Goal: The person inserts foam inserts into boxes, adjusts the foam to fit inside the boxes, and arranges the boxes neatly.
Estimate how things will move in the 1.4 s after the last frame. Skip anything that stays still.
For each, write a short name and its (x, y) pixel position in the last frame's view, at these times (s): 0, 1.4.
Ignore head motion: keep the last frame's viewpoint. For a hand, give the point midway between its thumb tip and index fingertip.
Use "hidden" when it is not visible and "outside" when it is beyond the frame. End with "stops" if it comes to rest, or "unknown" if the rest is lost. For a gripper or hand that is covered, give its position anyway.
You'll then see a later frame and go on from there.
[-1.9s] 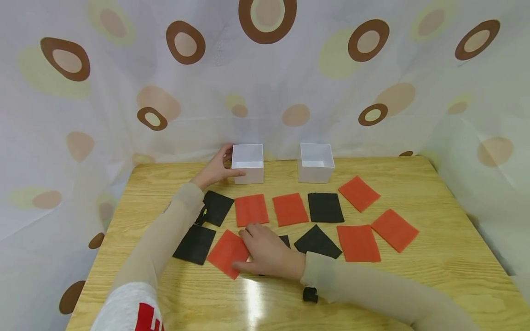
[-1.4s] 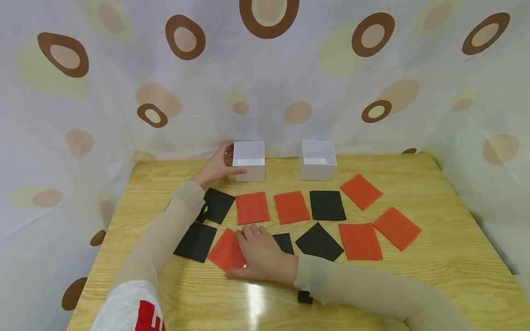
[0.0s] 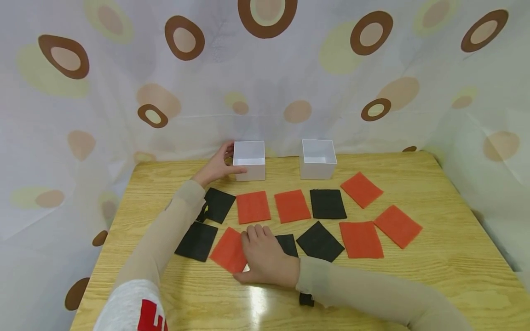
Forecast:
red foam square: (231, 251) (262, 176)
right hand: (247, 252) (278, 180)

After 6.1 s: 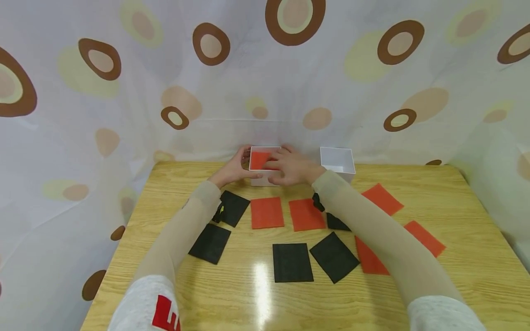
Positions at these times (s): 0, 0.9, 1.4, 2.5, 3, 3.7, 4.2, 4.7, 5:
red foam square: (267, 212) (267, 212) (267, 212) (267, 212) (267, 212) (267, 213) (267, 216) (273, 206) (277, 193)
right hand: (272, 174) (265, 173) (271, 170) (282, 172) (283, 205) (278, 212) (277, 213) (283, 202) (289, 189)

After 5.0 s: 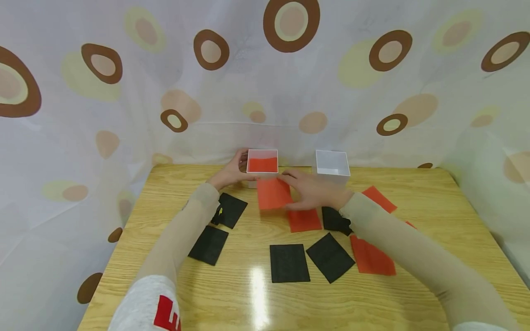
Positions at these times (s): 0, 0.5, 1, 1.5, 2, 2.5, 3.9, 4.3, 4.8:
red foam square: (274, 194) (274, 169) (268, 159) (263, 161) (262, 160) (263, 162) stops
right hand: (286, 191) (287, 169) (280, 160) (274, 161) (272, 161) (274, 165) (275, 172) stops

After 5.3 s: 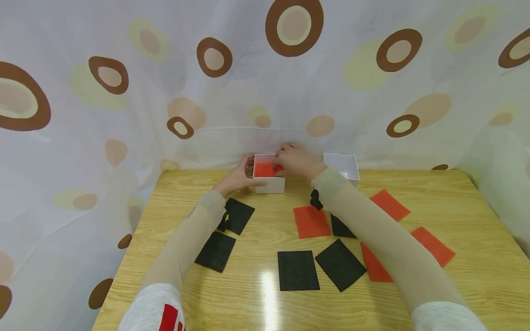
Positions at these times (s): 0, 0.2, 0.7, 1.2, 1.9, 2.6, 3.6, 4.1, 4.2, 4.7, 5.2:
red foam square: (312, 222) (312, 222) (312, 222) (312, 222) (312, 222) (312, 222) (312, 222) (311, 222) (311, 222) (309, 214) (305, 194)
right hand: (283, 175) (283, 175) (282, 173) (283, 168) (279, 174) (295, 184) (320, 220) (319, 221) (318, 220) (317, 214) (316, 194)

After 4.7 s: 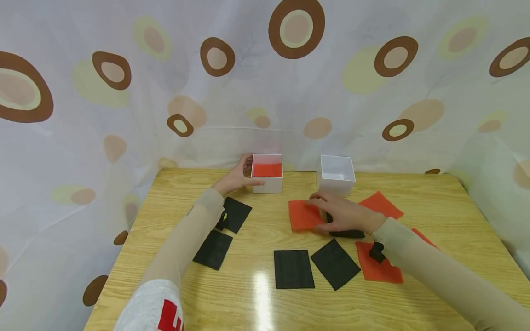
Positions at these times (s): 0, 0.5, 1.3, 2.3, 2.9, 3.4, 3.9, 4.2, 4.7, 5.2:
red foam square: (306, 214) (303, 194) (278, 163) (266, 165) (265, 166) (262, 166) (260, 168) (262, 169) stops
right hand: (313, 214) (313, 194) (288, 165) (277, 170) (272, 177) (267, 179) (266, 179) (271, 180) (278, 172) (281, 169)

